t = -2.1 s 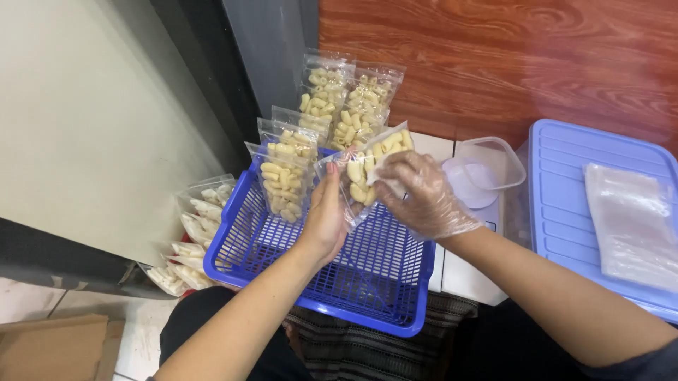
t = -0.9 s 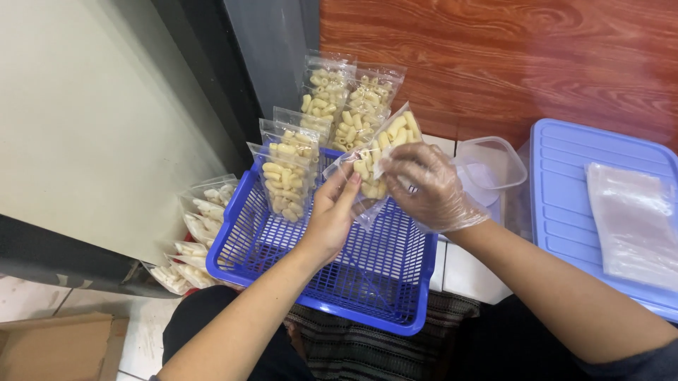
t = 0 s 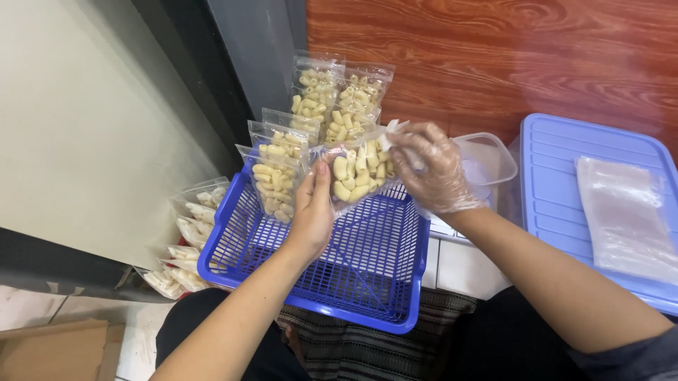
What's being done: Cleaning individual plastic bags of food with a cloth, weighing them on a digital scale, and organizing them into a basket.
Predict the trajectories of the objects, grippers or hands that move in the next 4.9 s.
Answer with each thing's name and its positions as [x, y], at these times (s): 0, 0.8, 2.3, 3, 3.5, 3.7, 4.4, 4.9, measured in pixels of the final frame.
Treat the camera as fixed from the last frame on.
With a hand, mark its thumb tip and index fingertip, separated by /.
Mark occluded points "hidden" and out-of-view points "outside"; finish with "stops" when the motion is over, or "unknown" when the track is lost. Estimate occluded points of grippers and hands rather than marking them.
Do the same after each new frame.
clear zip bag of pale yellow tube snacks: [358, 169] [353, 155] [357, 155] [361, 141] [367, 153] [365, 164] [409, 172] [403, 183]
crumpled white wiping cloth: [391, 134] [356, 186] [368, 186] [345, 207] [366, 180] [387, 144] [345, 191] [339, 207]
left hand: [321, 165]/[339, 147] [297, 159]/[317, 138] [370, 204]/[347, 165] [334, 172]/[344, 152] [361, 214]/[346, 151] [366, 212]/[353, 153] [370, 202]/[382, 171] [328, 166]/[363, 153]
right hand: [392, 146]/[389, 138] [360, 187]/[357, 188] [376, 183]/[374, 183] [353, 207]/[350, 207] [375, 183]/[371, 178] [395, 152]/[389, 146] [357, 197]/[348, 192] [344, 213]/[341, 213]

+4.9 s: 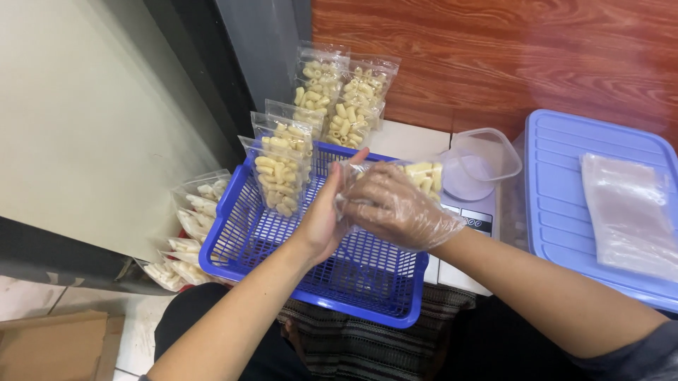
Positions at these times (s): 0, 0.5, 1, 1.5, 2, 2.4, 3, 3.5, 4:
clear zip bag of pale yellow tube snacks: [408, 178] [379, 166] [363, 162] [365, 154] [363, 158] [328, 153] [352, 195] [366, 196] [369, 202]
crumpled white wiping cloth: [342, 201] [363, 181] [383, 163] [434, 122] [405, 156] [397, 157] [384, 158] [374, 159] [375, 152]
left hand: [332, 159]/[368, 147] [347, 166]/[357, 152] [328, 153]/[347, 142] [357, 172]/[330, 142] [341, 160]/[311, 162] [303, 153]/[353, 146] [306, 152]/[381, 161] [372, 200]/[373, 172] [388, 233]/[370, 156]
right hand: [348, 207]/[344, 208] [357, 195]/[353, 197] [389, 171]/[387, 163] [435, 124]/[441, 119] [385, 178]/[393, 148] [355, 232]/[329, 196] [355, 235]/[342, 168] [379, 191]/[368, 134] [392, 164]/[373, 135]

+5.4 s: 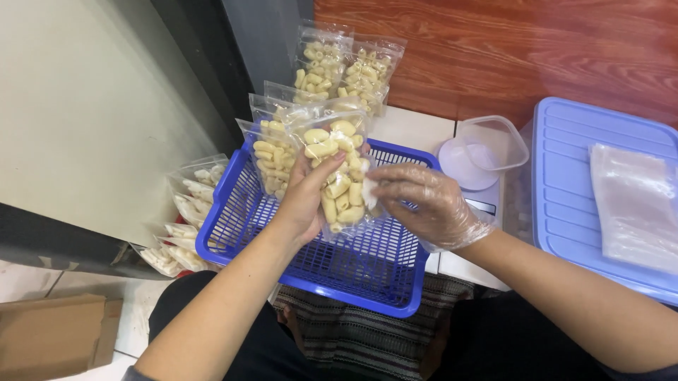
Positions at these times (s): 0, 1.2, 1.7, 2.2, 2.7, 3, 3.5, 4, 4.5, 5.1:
clear zip bag of pale yellow tube snacks: [337, 167] [347, 171] [351, 173] [358, 177] [333, 156] [340, 183] [312, 186] [269, 178] stops
crumpled white wiping cloth: [369, 186] [382, 177] [387, 174] [392, 164] [403, 170] [417, 155] [382, 179] [310, 153] [299, 152] [391, 74]
left hand: [344, 153]/[331, 138] [360, 195]/[364, 163] [372, 199]/[371, 168] [375, 185]/[383, 178] [351, 173]/[349, 158] [348, 196]/[340, 169] [285, 140]/[282, 129] [212, 98]/[234, 99] [218, 101]/[241, 103] [233, 108]/[233, 90]
right hand: [380, 194]/[374, 189] [389, 173]/[382, 168] [385, 172]/[389, 163] [387, 171]/[391, 158] [401, 177]/[393, 156] [422, 162]/[390, 135] [352, 180]/[347, 172] [287, 161]/[290, 156] [284, 157]/[274, 134] [380, 76]/[376, 70]

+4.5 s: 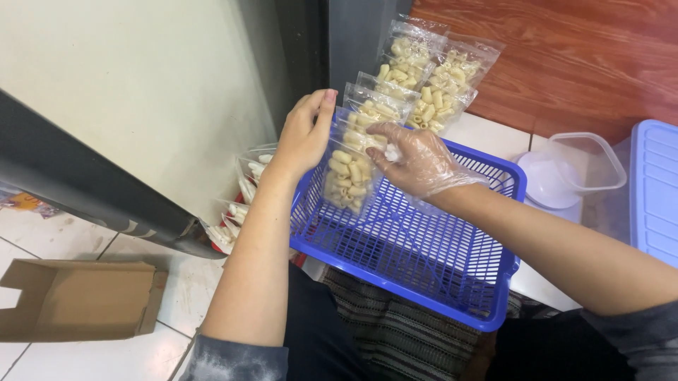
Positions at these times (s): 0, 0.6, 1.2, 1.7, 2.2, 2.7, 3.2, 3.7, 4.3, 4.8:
crumpled white wiping cloth: [391, 152] [491, 85] [492, 92] [575, 59] hidden hidden hidden outside outside [669, 170]
clear zip bag of pale yellow tube snacks: [435, 106] [435, 106] [435, 106] [486, 69] [645, 113] [640, 149] [610, 153] [590, 163] [607, 166] [596, 162]
left hand: [330, 92]/[340, 96] [342, 100]/[339, 83] [344, 100]/[344, 84] [340, 104]/[340, 88] [396, 128]/[393, 97] [479, 224]/[481, 214] [480, 227]/[482, 217] [477, 226]/[478, 218] [477, 226]/[478, 218] [485, 222]/[480, 215]
right hand: [375, 155]/[369, 131] [480, 86]/[475, 79] [478, 98]/[486, 94] [543, 50]/[547, 45] outside outside outside outside outside [621, 173]/[633, 149]

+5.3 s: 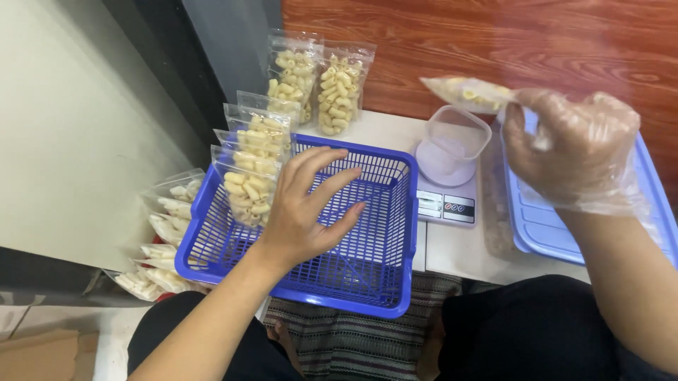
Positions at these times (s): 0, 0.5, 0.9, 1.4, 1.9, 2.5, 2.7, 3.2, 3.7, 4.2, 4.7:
crumpled white wiping cloth: [452, 137] [398, 145] [344, 147] [351, 166] [352, 154] [362, 146] [341, 163] [358, 148] [348, 174] [325, 177] [344, 155]
clear zip bag of pale yellow tube snacks: [471, 94] [353, 199] [348, 204] [346, 196] [344, 196] [344, 192] [345, 200] [341, 186] [333, 165] [338, 185] [345, 198]
left hand: [363, 200]/[363, 168] [371, 213]/[348, 175] [368, 206]/[339, 157] [369, 199]/[344, 140] [366, 205]/[342, 143] [359, 206]/[341, 142] [363, 207]/[344, 150] [359, 198]/[342, 139] [308, 144]/[340, 147] [306, 151]/[367, 167] [338, 172]/[363, 166]
right hand: [523, 106]/[519, 101] [401, 155]/[400, 130] [349, 165]/[342, 155] [340, 173]/[340, 154] [346, 160]/[346, 140] [361, 151]/[361, 136] [334, 168]/[332, 156] [352, 152]/[352, 143] [343, 179]/[336, 169] [335, 196]/[326, 190] [351, 164]/[347, 157]

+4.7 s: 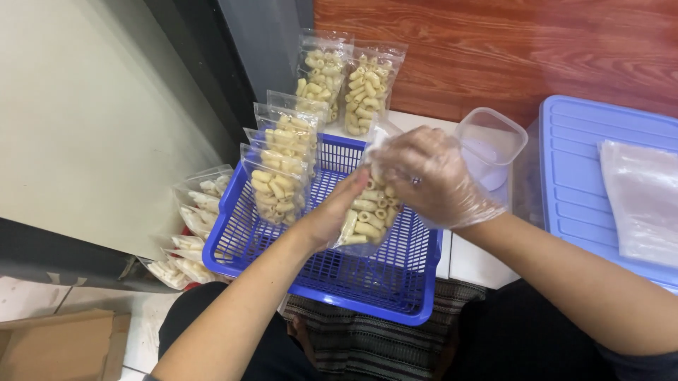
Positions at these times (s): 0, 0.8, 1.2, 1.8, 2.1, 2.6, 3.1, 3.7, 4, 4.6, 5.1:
crumpled white wiping cloth: [375, 155] [362, 196] [378, 182] [389, 163] [391, 153] [369, 165] [388, 167] [408, 147] [412, 145] [423, 133] [383, 176]
clear zip bag of pale yellow tube snacks: [373, 197] [352, 152] [355, 172] [356, 176] [359, 186] [363, 193] [352, 179] [385, 172] [389, 170] [395, 150] [369, 176]
left hand: [369, 171]/[392, 165] [358, 176]/[349, 146] [354, 193]/[358, 159] [373, 191]/[362, 160] [375, 203]/[369, 170] [379, 211]/[382, 183] [366, 194]/[346, 167] [399, 164]/[375, 171] outside [412, 189]/[378, 126] [372, 197]/[374, 135]
right hand: [382, 164]/[379, 156] [373, 201]/[368, 195] [381, 186]/[376, 176] [388, 168]/[393, 157] [390, 155]/[398, 145] [370, 172]/[372, 164] [390, 175]/[384, 163] [411, 152]/[409, 143] [414, 148]/[412, 138] [424, 143]/[428, 130] [384, 184]/[379, 168]

